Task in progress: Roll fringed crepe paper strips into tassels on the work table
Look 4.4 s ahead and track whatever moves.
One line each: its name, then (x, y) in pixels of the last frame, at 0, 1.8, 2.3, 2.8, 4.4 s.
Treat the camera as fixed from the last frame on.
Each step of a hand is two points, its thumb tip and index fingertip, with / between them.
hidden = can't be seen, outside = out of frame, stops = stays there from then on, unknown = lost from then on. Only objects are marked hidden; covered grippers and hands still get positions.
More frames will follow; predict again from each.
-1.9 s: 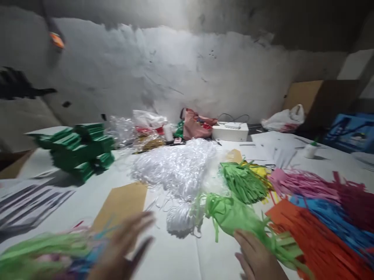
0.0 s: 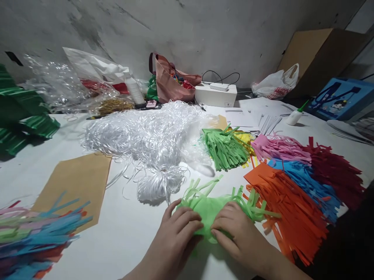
light green fringed paper strip: (209, 213) outside (313, 217) (251, 223) (203, 230)
right hand: (214, 230)/(212, 237) outside unknown

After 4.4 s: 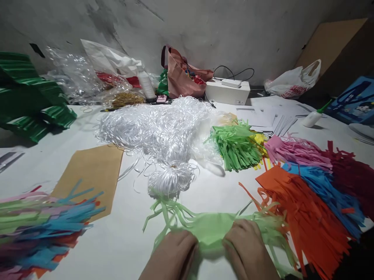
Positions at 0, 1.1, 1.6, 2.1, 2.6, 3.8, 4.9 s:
light green fringed paper strip: (212, 229) (211, 228) (219, 236) (218, 231) (216, 230) (218, 234) (210, 235)
left hand: (193, 239)/(193, 254) (156, 218)/(165, 215) (205, 248)/(214, 249) (199, 225)/(197, 240) (197, 221)/(198, 234) (193, 238)/(198, 246) (197, 233)/(203, 242)
right hand: (231, 238)/(229, 247) (232, 241)/(220, 238) (235, 249)/(225, 244) (239, 224)/(235, 233) (230, 238)/(219, 237) (242, 229)/(238, 236) (222, 232)/(220, 243)

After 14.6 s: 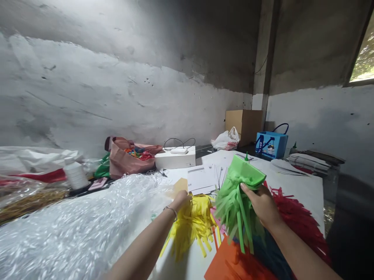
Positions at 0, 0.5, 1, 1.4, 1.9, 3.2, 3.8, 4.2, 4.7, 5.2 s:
stack of green fringed paper: (240, 194) (242, 199) (225, 201) (219, 212) stops
stack of yellow fringed paper: hidden (193, 225) (163, 220) outside outside outside outside outside outside outside
right hand: (242, 183)/(240, 182) (245, 184)/(243, 184) (203, 195)/(206, 192) (150, 258)/(153, 264) outside outside unknown

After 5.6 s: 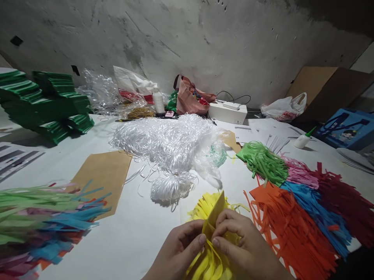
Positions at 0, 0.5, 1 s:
right hand: (215, 240)/(214, 248) (214, 243)/(214, 249) (222, 239)/(220, 243)

